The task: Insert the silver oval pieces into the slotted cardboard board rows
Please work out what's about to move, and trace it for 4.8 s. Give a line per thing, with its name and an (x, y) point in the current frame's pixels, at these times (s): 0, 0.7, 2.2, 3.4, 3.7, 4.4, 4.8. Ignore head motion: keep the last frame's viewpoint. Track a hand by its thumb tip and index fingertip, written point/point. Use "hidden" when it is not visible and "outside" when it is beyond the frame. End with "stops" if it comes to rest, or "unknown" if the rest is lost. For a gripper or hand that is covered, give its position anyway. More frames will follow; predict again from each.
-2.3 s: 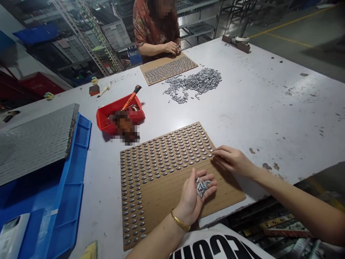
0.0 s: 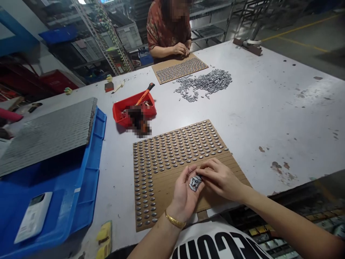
handful of silver oval pieces: (195, 183) (154, 214) (153, 210) (142, 216) (138, 211) (141, 209) (143, 209)
silver oval piece: hidden hidden (161, 191) (148, 194) (155, 178) (152, 179) hidden
left hand: (188, 167)/(194, 167) (153, 199)/(157, 196) (158, 193)/(161, 192) (142, 197)/(146, 197) (136, 200)/(140, 196) (134, 196)/(142, 193) (138, 196)/(145, 191)
right hand: (206, 179)/(196, 174) (155, 203)/(149, 203) (227, 151)/(223, 150) (157, 192)/(150, 194) (161, 182)/(156, 181) (159, 183)/(152, 182) (155, 200)/(151, 202)

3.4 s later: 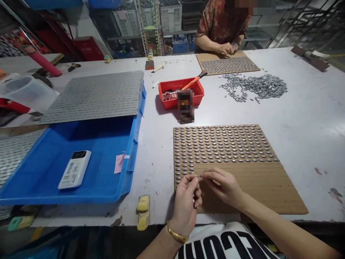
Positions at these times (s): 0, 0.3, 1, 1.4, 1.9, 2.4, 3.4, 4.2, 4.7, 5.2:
handful of silver oval pieces: (195, 196) (189, 191) (191, 189) (193, 190) (195, 190) (197, 188) (202, 194) (205, 194) (206, 189) (216, 192)
silver oval piece: (200, 177) (196, 165) (197, 164) hidden hidden hidden hidden hidden hidden hidden
silver oval piece: hidden hidden hidden hidden hidden hidden (210, 181) (212, 162) hidden hidden
left hand: (197, 178)/(195, 180) (188, 179)/(188, 176) (184, 175)/(189, 174) (187, 176)/(192, 174) (192, 176)/(195, 175) (190, 173)/(197, 171) (202, 181)/(204, 178) (205, 180)/(207, 177) (197, 171)/(204, 169) (222, 182)/(222, 181)
right hand: (209, 178)/(202, 178) (204, 169)/(197, 168) (205, 169)/(197, 167) (205, 185)/(199, 186) (212, 169)/(205, 169) (207, 178)/(197, 172) (219, 187)/(210, 186) (218, 167)/(213, 169) (216, 184)/(205, 181) (228, 182)/(221, 180)

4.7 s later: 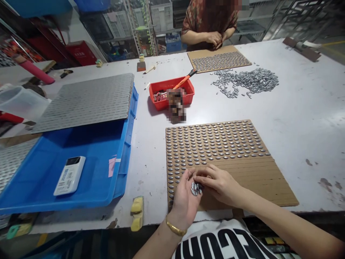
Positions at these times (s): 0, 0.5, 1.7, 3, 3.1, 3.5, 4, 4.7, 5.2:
handful of silver oval pieces: (196, 189) (205, 191) (207, 192) (211, 192) (210, 192) (194, 182) (201, 183) (207, 184) (207, 187)
silver oval piece: hidden (211, 180) (211, 161) (212, 161) (212, 161) (212, 161) (212, 161) hidden hidden
silver oval piece: hidden hidden hidden (217, 180) (218, 181) (226, 166) (218, 163) (218, 160) (218, 159)
left hand: (187, 171)/(195, 169) (211, 181)/(212, 179) (209, 179)/(210, 179) (217, 178)/(214, 180) (217, 178)/(213, 177) (194, 175)/(194, 169) (210, 188)/(205, 177) (209, 179)/(208, 175) (215, 179)/(212, 175)
right hand: (206, 183)/(195, 180) (217, 180)/(211, 179) (215, 164)/(211, 166) (223, 183)/(218, 186) (226, 184)/(219, 184) (231, 168)/(227, 167) (223, 165)/(220, 165) stops

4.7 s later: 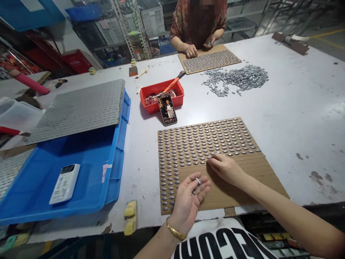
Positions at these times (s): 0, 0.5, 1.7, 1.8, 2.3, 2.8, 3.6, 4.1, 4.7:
handful of silver oval pieces: (197, 186) (196, 188) (205, 182) (205, 181) (209, 185) (204, 181) (208, 181) (210, 180) (215, 182)
silver oval piece: (209, 160) (209, 159) (218, 159) (217, 159) (216, 159) hidden hidden hidden hidden
silver oval piece: hidden hidden hidden hidden hidden (215, 176) (221, 178) (224, 179) (222, 157)
left hand: (198, 180)/(198, 176) (203, 180)/(201, 176) (213, 181)/(210, 177) (214, 180)/(209, 177) (210, 177)/(211, 176) (216, 177)/(211, 176) (222, 179)/(217, 180) (221, 179)/(218, 178) (221, 179)/(219, 177)
right hand: (213, 163)/(210, 166) (214, 162)/(212, 167) (226, 162)/(220, 162) (223, 162)/(216, 162) (223, 163)/(214, 162) (220, 179)/(215, 178) (224, 180)/(222, 182) (229, 179)/(227, 181) (228, 161)/(222, 162)

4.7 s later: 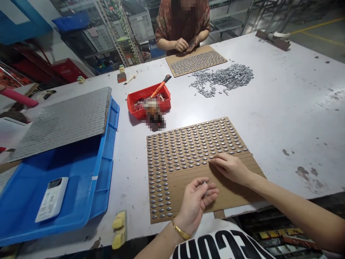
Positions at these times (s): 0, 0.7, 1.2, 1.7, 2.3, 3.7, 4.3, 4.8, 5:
handful of silver oval pieces: (202, 187) (197, 185) (197, 185) (202, 182) (205, 181) hidden (210, 183) (211, 182) (208, 179)
silver oval piece: hidden (208, 181) (211, 181) (219, 159) (217, 159) hidden hidden hidden hidden
silver oval piece: hidden hidden hidden hidden hidden (210, 178) (226, 157) stops
left hand: (207, 183)/(206, 181) (207, 181)/(206, 181) (208, 182)/(206, 179) (208, 181)/(206, 179) (208, 179)/(207, 177) (209, 178)/(213, 180) (215, 183)/(211, 178) (209, 176)/(210, 174) (203, 171)/(207, 171)
right hand: (216, 163)/(210, 165) (214, 178)/(209, 178) (217, 181)/(214, 183) (225, 162)/(219, 163) (223, 164)/(216, 164) (219, 182)/(210, 180) (233, 161)/(226, 160) (230, 160)/(224, 161) (230, 160)/(224, 161)

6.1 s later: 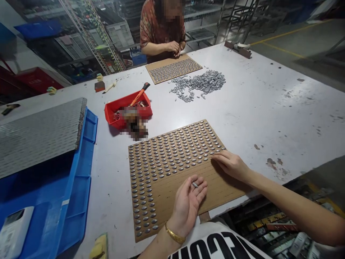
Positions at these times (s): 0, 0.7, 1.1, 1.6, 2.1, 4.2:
silver oval piece: hidden hidden hidden (207, 181) (216, 154) hidden
left hand: (191, 178)/(196, 178) (188, 174)/(194, 174) (194, 176)/(196, 174) (208, 183)/(201, 179) (206, 183)/(200, 179) (161, 163)/(162, 165)
right hand: (219, 160)/(211, 159) (216, 165)/(209, 161) (204, 185)/(198, 186) (213, 182)/(209, 184) (223, 157)/(215, 158) (176, 104)/(179, 96)

